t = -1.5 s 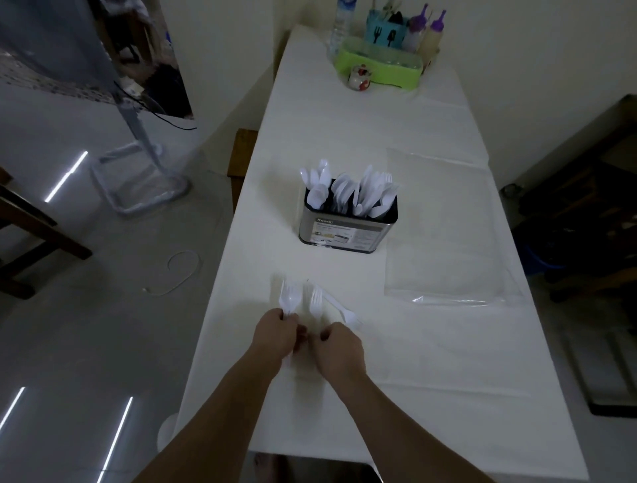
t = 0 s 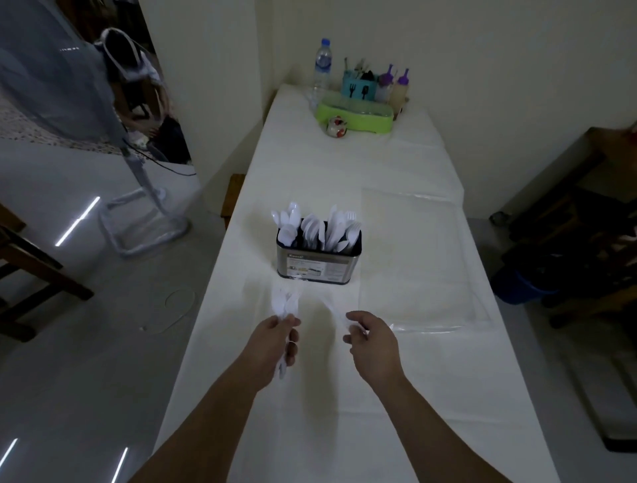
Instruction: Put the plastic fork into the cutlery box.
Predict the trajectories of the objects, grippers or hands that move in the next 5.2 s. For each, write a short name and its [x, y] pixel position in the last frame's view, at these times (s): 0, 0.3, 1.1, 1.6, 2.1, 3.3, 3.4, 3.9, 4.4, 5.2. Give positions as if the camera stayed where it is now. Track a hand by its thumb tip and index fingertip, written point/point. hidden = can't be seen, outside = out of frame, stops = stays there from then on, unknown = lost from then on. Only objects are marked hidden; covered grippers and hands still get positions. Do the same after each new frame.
bunch of white plastic forks: [283, 317] [292, 299] [348, 323] [351, 283] [342, 274] [387, 219] [384, 217] [361, 228] [350, 233] [355, 237]
white plastic fork: [292, 310] [303, 296] hidden hidden hidden hidden hidden hidden hidden hidden
white plastic fork: [340, 318] [341, 337] [355, 304] hidden hidden hidden hidden hidden hidden hidden
left hand: [292, 318]/[298, 325] [304, 311]/[308, 317] [361, 334]/[354, 339] [346, 289]/[343, 294] [346, 288]/[336, 293] [339, 262]/[344, 237] [338, 262]/[343, 234] [339, 267]/[339, 243] [341, 273]/[343, 247] [344, 277]/[344, 245]
right hand: [355, 325]/[347, 316] [355, 314]/[351, 319] [361, 303]/[354, 301] [356, 281]/[349, 269] [348, 275]/[345, 262] [399, 202]/[400, 199] [390, 202]/[392, 199] [364, 222]/[364, 217] [348, 239]/[351, 225] [361, 250]/[370, 223]

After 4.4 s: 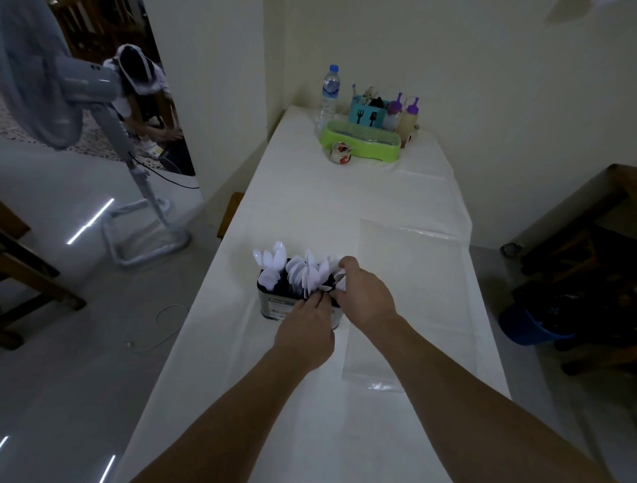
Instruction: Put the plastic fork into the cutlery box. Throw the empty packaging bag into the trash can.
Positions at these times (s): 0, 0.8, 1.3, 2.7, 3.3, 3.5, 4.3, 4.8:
clear plastic packaging bag: [413, 304] [413, 304] [413, 304] [410, 321] [412, 366] [418, 383] [436, 371] [429, 367]
left hand: [325, 325]/[330, 294] [326, 331]/[330, 293] [342, 372]/[353, 343] [355, 350]/[362, 343] [354, 375]/[360, 380] [351, 377]/[357, 368] [378, 357]/[374, 371] [371, 350]/[363, 350]
right hand: [334, 288]/[340, 271] [347, 303]/[360, 271] [440, 356]/[457, 322] [497, 391]/[490, 354] [482, 433]/[472, 406] [486, 440]/[483, 442] [519, 419]/[508, 434] [503, 406]/[504, 416]

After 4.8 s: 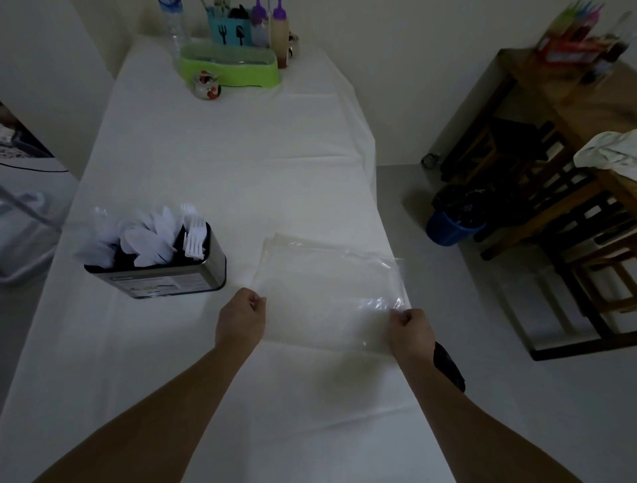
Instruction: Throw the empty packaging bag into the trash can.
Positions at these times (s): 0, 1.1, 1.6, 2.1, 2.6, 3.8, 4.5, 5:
clear plastic packaging bag: [329, 296] [334, 317] [409, 345] [530, 395] [513, 396] [450, 384] [450, 389] [447, 391]
left hand: [261, 298]/[256, 300] [256, 311]/[258, 321] [331, 317]/[333, 325] [449, 348]/[450, 318] [465, 373]/[459, 356] [438, 414]/[439, 385] [436, 406]/[435, 389] [436, 409]/[433, 392]
right hand: [397, 311]/[401, 320] [400, 343]/[401, 339] [487, 396]/[485, 400] [572, 457]/[582, 462] [538, 444]/[539, 441] [460, 416]/[459, 415] [464, 417]/[462, 419] [458, 421]/[458, 421]

